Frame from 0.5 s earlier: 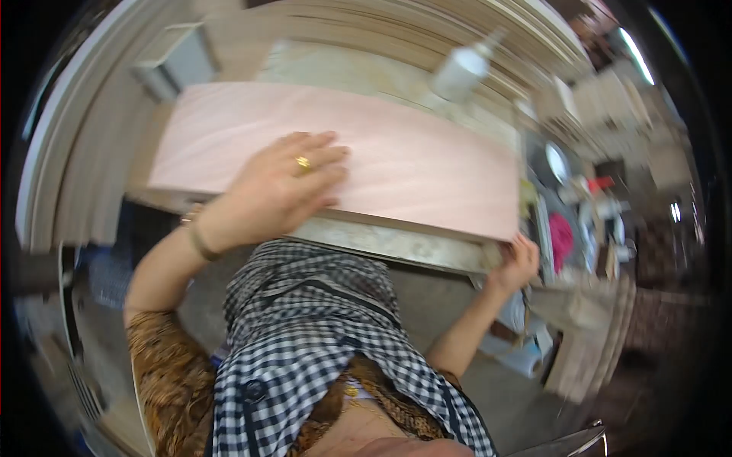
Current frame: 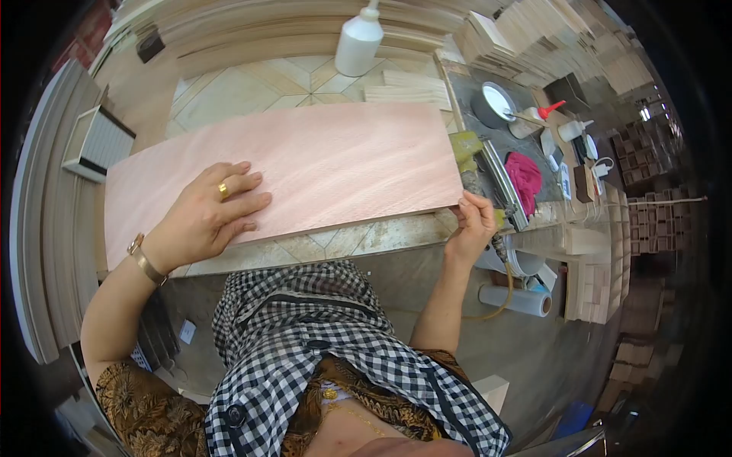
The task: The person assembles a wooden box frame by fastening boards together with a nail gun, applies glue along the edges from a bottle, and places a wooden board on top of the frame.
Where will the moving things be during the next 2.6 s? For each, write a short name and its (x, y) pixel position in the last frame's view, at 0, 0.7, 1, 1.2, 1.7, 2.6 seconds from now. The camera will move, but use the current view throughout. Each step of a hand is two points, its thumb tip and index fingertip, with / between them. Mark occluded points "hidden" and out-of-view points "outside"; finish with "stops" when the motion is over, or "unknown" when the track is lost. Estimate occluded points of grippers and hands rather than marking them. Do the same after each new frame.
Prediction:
pinkish plywood board: (300, 169) (330, 165) (327, 168) (327, 170) (235, 179) (192, 199)
left hand: (247, 226)/(262, 201) (248, 229)/(265, 201) (250, 229)/(267, 206) (248, 228)/(263, 208) (239, 235)/(249, 212) (101, 244)/(100, 239)
right hand: (462, 202)/(466, 194) (468, 196)/(487, 162) (462, 192)/(484, 161) (479, 178)/(485, 169) (457, 190)/(457, 188) (450, 188)/(455, 190)

